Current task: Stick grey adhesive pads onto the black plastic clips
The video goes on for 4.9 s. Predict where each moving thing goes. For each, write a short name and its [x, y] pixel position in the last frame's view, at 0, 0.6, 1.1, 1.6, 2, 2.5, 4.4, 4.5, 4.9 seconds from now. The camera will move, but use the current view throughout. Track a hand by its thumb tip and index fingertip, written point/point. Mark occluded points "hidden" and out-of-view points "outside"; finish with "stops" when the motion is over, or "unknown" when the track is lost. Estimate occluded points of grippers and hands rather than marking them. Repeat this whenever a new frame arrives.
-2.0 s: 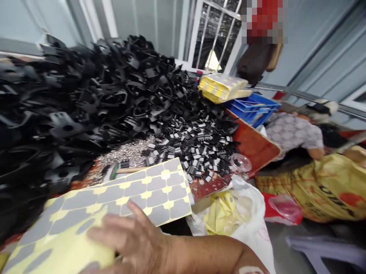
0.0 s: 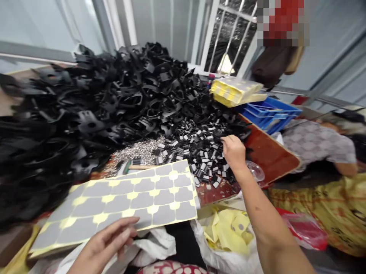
black plastic clip: hidden [121, 194] [145, 182] [138, 194] [136, 198] [137, 199] hidden hidden hidden
grey adhesive pad: [141, 218] [141, 218] [141, 218] [147, 203] [138, 204] [137, 206] hidden hidden hidden
black plastic clip: hidden hidden hidden hidden hidden hidden [200, 130] [160, 169] [117, 204]
right hand: [220, 144]/[215, 143] [163, 191]/[159, 176] [159, 215]/[151, 219] [158, 193]/[161, 191] [151, 194]/[154, 194] [152, 195]/[152, 199] [199, 141]/[198, 138] [172, 165]/[172, 165] [154, 200]/[145, 199]

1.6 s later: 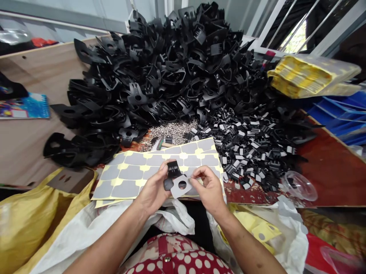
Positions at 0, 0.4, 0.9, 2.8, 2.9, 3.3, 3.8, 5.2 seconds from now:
grey adhesive pad: [181, 186] [173, 183] [172, 185] hidden hidden hidden hidden hidden
black plastic clip: hidden hidden hidden [248, 122] [196, 155] [152, 176] [156, 174] [161, 192]
grey adhesive pad: [176, 175] [176, 175] [176, 175] [176, 175] [176, 175] [176, 175] [177, 187] [167, 203]
right hand: [191, 179]/[194, 178] [184, 177]/[187, 178] [185, 179]/[185, 182] [244, 135]/[243, 132] [210, 155]/[209, 154] [184, 183]/[177, 180] [188, 186]/[187, 181] [169, 201]/[179, 176]

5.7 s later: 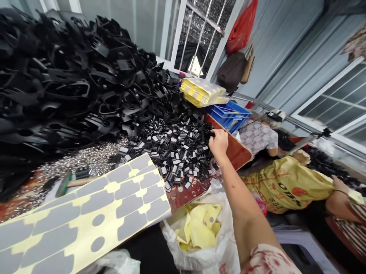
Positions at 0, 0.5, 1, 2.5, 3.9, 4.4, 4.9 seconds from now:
yellow sheet of grey pads: [80, 227] [80, 227] [80, 227] [80, 227] [80, 227] [35, 258] [6, 265]
black plastic clip: [211, 135] [162, 163] [54, 223] [61, 237] hidden hidden hidden
grey adhesive pad: [98, 201] [98, 201] [98, 201] [75, 242] hidden hidden hidden
right hand: [211, 138]/[209, 133] [166, 140]/[158, 139] [117, 202]/[106, 198] [97, 221]/[92, 224] [192, 145]/[190, 143] [189, 151]/[191, 152] [107, 231]/[103, 235]

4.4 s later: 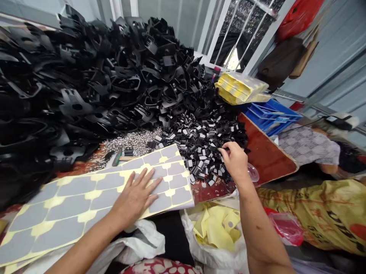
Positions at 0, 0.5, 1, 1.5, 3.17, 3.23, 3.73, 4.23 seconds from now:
yellow sheet of grey pads: [100, 205] [89, 204] [83, 205] stops
black plastic clip: hidden [136, 189] [126, 178] [123, 192] hidden hidden hidden hidden
grey adhesive pad: [161, 203] [161, 203] [161, 203] [138, 202] hidden hidden hidden hidden
black plastic clip: hidden hidden hidden hidden hidden hidden [239, 123] [179, 122]
left hand: [156, 193]/[161, 180] [115, 191]/[122, 177] [133, 179]/[128, 168] [119, 181]/[128, 173] unknown
right hand: [220, 149]/[221, 151] [146, 202]/[145, 204] [141, 213]/[131, 216] [146, 192]/[145, 186] [227, 153]/[224, 155] [241, 148]/[238, 148] [235, 126]/[234, 118] [186, 124]/[176, 120]

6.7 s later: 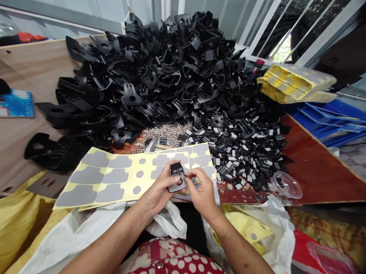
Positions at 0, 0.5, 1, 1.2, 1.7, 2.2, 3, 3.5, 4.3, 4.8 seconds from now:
black plastic clip: [177, 175] [152, 219] hidden hidden hidden hidden hidden hidden hidden hidden
black plastic clip: hidden hidden hidden [204, 137] [145, 170] [142, 170] [154, 179] [154, 180] [161, 192] hidden
grey adhesive pad: [162, 173] [162, 173] [162, 173] [162, 173] [162, 173] [163, 192] [158, 186] [157, 187] [163, 200] hidden
left hand: [182, 175]/[180, 163] [154, 213]/[155, 201] unknown
right hand: [189, 179]/[188, 176] [208, 168]/[207, 164] [227, 122]/[225, 116] [215, 132]/[207, 126] [173, 178]/[166, 170] [178, 182]/[176, 175] [168, 178]/[169, 174] [168, 181]/[166, 180] [169, 190]/[166, 182] [239, 139]/[238, 136]

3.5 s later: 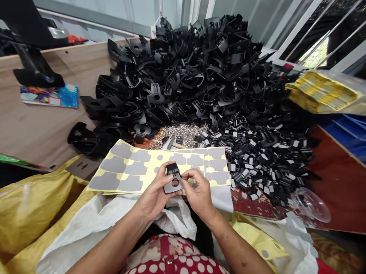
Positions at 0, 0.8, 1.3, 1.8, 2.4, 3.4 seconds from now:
black plastic clip: [173, 177] [178, 190] hidden hidden hidden hidden
grey adhesive pad: [174, 184] [179, 198] hidden hidden hidden hidden
black plastic clip: hidden hidden hidden [242, 151] [201, 157] [193, 171]
left hand: [175, 175]/[174, 164] [182, 198]/[174, 175] unknown
right hand: [185, 180]/[183, 179] [185, 189]/[183, 181] [260, 147]/[258, 144] [247, 155]/[244, 148] [203, 177]/[201, 177] [205, 176]/[205, 174]

